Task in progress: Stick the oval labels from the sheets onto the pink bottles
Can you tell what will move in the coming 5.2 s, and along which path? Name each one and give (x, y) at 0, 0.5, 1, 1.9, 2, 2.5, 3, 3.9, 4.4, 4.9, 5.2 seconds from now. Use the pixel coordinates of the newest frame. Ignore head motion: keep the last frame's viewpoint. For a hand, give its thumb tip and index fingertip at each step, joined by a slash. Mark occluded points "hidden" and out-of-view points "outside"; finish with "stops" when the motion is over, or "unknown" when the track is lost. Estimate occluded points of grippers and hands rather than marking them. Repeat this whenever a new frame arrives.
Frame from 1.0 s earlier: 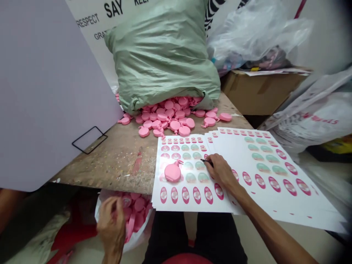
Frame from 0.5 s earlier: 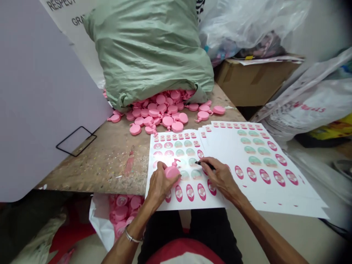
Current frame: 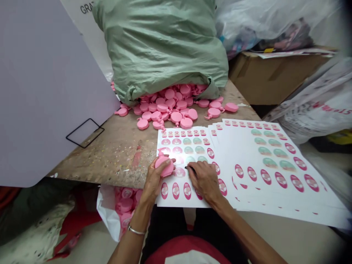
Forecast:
pink round bottle: (164, 166) (167, 165) (171, 168) (176, 170) (176, 170) (174, 170) (130, 154) (133, 157) stops
pink round bottle: (186, 122) (186, 122) (186, 122) (186, 122) (186, 122) (186, 122) (183, 124) (160, 159) (159, 159) (164, 162) (166, 163)
small black tweezers: (189, 168) (191, 171) (193, 163) (193, 166) (193, 166) (186, 155) (189, 120) (175, 169) (172, 175) (180, 158) (180, 158)
pink oval label: hidden hidden hidden hidden hidden hidden (165, 172) (165, 172) (163, 173) (166, 162) (166, 162)
left hand: (170, 160)/(168, 157) (171, 161)/(169, 157) (167, 157)/(173, 156) (163, 156)/(178, 157) (163, 156)/(178, 157) (164, 161)/(169, 163) (150, 145)/(150, 143) (162, 152)/(163, 153) (160, 152)/(162, 153) (153, 149)/(167, 150) (154, 149)/(168, 151)
right hand: (190, 167)/(189, 168) (187, 170)/(189, 172) (188, 166)/(186, 161) (185, 168)/(182, 163) (185, 168)/(182, 163) (177, 161)/(186, 146) (180, 128)/(189, 123) (175, 169)/(175, 170) (169, 174)/(172, 175) (172, 159)/(171, 155) (174, 160)/(172, 155)

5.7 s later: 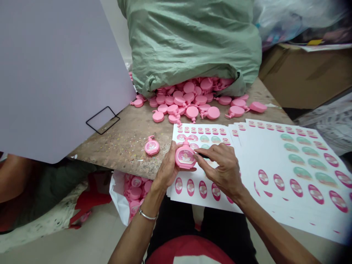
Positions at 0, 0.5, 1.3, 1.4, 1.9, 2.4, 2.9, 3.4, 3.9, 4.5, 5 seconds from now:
pink round bottle: (185, 157) (186, 157) (153, 148) (153, 148) (153, 149) (153, 149) (153, 149) (153, 149) (153, 149) (146, 137) (146, 139)
pink round bottle: (192, 111) (192, 111) (190, 111) (183, 138) (183, 154) (183, 155) (188, 156) (190, 155) (188, 155) (157, 147) (153, 149)
pink round bottle: (213, 113) (213, 113) (213, 113) (213, 113) (213, 113) (213, 113) (213, 113) (213, 113) (213, 113) (210, 114) (177, 153)
small black tweezers: (203, 155) (204, 150) (200, 116) (197, 133) (205, 153) (206, 155) (210, 153) (209, 153) (209, 148) (216, 110) (197, 148)
left hand: (174, 142)/(189, 144) (194, 159)/(192, 147) (159, 142)/(156, 136) (171, 145)/(171, 141) (184, 146)/(185, 147) (186, 146)/(187, 147) (179, 143)/(190, 144) (179, 143)/(192, 144) (193, 148)/(193, 149) (159, 143)/(154, 139) (180, 146)/(181, 143)
right hand: (196, 155)/(194, 151) (197, 153)/(197, 145) (196, 122)/(196, 120) (195, 135)/(192, 133) (204, 152)/(205, 153) (200, 155)/(205, 156) (201, 152)/(198, 150) (200, 153)/(197, 150) (198, 152)/(202, 145) (209, 116)/(217, 105) (188, 147)/(188, 153)

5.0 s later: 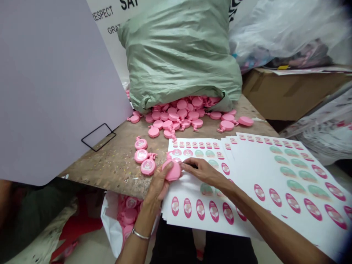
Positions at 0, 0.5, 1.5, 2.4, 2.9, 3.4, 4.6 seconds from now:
pink round bottle: (148, 166) (148, 166) (148, 166) (148, 166) (148, 166) (132, 155) (134, 155)
pink round bottle: (172, 170) (172, 158) (179, 166) (181, 167) (182, 175) (150, 163) (145, 160)
pink round bottle: (168, 133) (168, 133) (168, 133) (168, 133) (168, 133) (167, 131) (184, 165)
small black tweezers: (191, 165) (187, 169) (197, 163) (198, 163) (195, 149) (175, 132) (200, 160)
pink oval label: (176, 172) (176, 172) (181, 166) (181, 167) (182, 173) hidden hidden
left hand: (174, 163)/(176, 160) (174, 152)/(173, 153) (168, 153)/(182, 155) (169, 152)/(183, 154) (185, 174)/(184, 167) (155, 158)/(147, 148) (185, 157)/(186, 157)
right hand: (182, 164)/(183, 170) (186, 168)/(188, 171) (188, 163)/(186, 159) (188, 163)/(186, 159) (185, 158)/(193, 141) (174, 135)/(176, 136) (200, 159)/(199, 162)

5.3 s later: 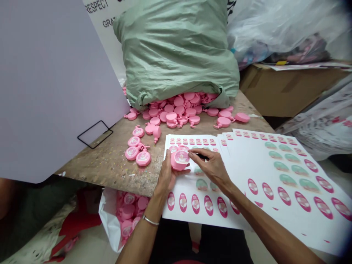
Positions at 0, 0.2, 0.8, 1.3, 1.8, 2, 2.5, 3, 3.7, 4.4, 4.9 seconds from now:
pink round bottle: (179, 160) (180, 160) (180, 159) (181, 158) (162, 166) (152, 163) (149, 161) (146, 160) stops
pink round bottle: (157, 132) (157, 132) (157, 132) (157, 132) (157, 132) (156, 132) (156, 160) (165, 163) (166, 162) (163, 161) (170, 161)
small black tweezers: (199, 155) (199, 158) (198, 157) (199, 156) (187, 146) (160, 139) (172, 152) (183, 153) (185, 155) (191, 149) (189, 158)
pink oval label: (182, 157) (181, 159) (181, 158) (181, 157) (165, 166) hidden hidden hidden hidden hidden hidden
pink oval label: hidden hidden hidden hidden hidden hidden hidden hidden (174, 157) (174, 149) (171, 160)
left hand: (171, 149)/(181, 151) (170, 149)/(184, 151) (170, 149)/(182, 148) (172, 148)/(184, 149) (160, 158)/(163, 163) (153, 159)/(150, 156) (150, 151)/(160, 155) (167, 155)/(168, 154) (168, 155)/(169, 154) (165, 154)/(167, 152) (160, 149)/(173, 152)
right hand: (191, 153)/(190, 152) (188, 157)/(186, 155) (189, 156)/(187, 154) (189, 155)/(188, 154) (176, 146)/(181, 142) (157, 138)/(163, 141) (168, 154)/(165, 151) (181, 153)/(182, 154) (182, 154)/(184, 157) (181, 148)/(183, 151) (179, 158)/(177, 155)

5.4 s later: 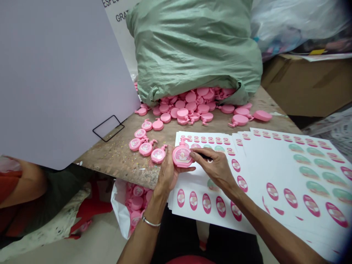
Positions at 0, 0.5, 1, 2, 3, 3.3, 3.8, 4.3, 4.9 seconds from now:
pink round bottle: (183, 156) (183, 156) (178, 163) (155, 160) stops
pink round bottle: (183, 113) (183, 113) (183, 113) (185, 159) (188, 152) (186, 150) (190, 154) stops
small black tweezers: (202, 155) (202, 155) (195, 141) (209, 141) (207, 145) (213, 143) (214, 151) stops
pink oval label: (183, 155) (183, 156) (179, 163) hidden hidden hidden hidden hidden hidden
pink oval label: hidden hidden hidden (198, 145) (198, 145) (200, 142) (196, 152) stops
left hand: (172, 145)/(184, 146) (172, 144)/(186, 146) (175, 154)/(175, 153) (193, 151)/(193, 152) (194, 142)/(192, 144) (190, 142)/(190, 143) (181, 140)/(194, 142) stops
right hand: (191, 154)/(189, 151) (191, 153)/(189, 151) (184, 146)/(192, 136) (210, 140)/(208, 144) (202, 145)/(205, 146) (204, 141)/(209, 142) (203, 150)/(201, 148) stops

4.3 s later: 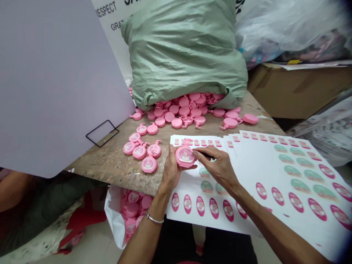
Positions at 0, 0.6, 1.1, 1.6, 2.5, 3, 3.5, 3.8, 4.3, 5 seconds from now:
pink round bottle: (185, 156) (186, 157) (186, 156) (185, 156) (159, 160) (155, 162) stops
pink round bottle: hidden hidden hidden hidden (189, 119) (192, 176) (180, 163) (175, 157) (175, 157) (176, 160)
small black tweezers: (205, 154) (205, 155) (206, 155) (207, 150) (207, 154) (207, 157) (187, 146) (188, 147) (188, 147) hidden
left hand: (172, 144)/(187, 145) (173, 144)/(187, 145) (173, 144)/(187, 144) (187, 150)/(187, 148) (157, 151)/(157, 145) (199, 173)/(197, 171) unknown
right hand: (194, 153)/(192, 151) (194, 154)/(193, 151) (194, 154)/(193, 151) (196, 151)/(201, 143) (187, 124)/(190, 128) (203, 161)/(201, 161) (187, 147)/(187, 148) (187, 148)/(187, 150) (188, 147)/(187, 149) (179, 136)/(186, 140)

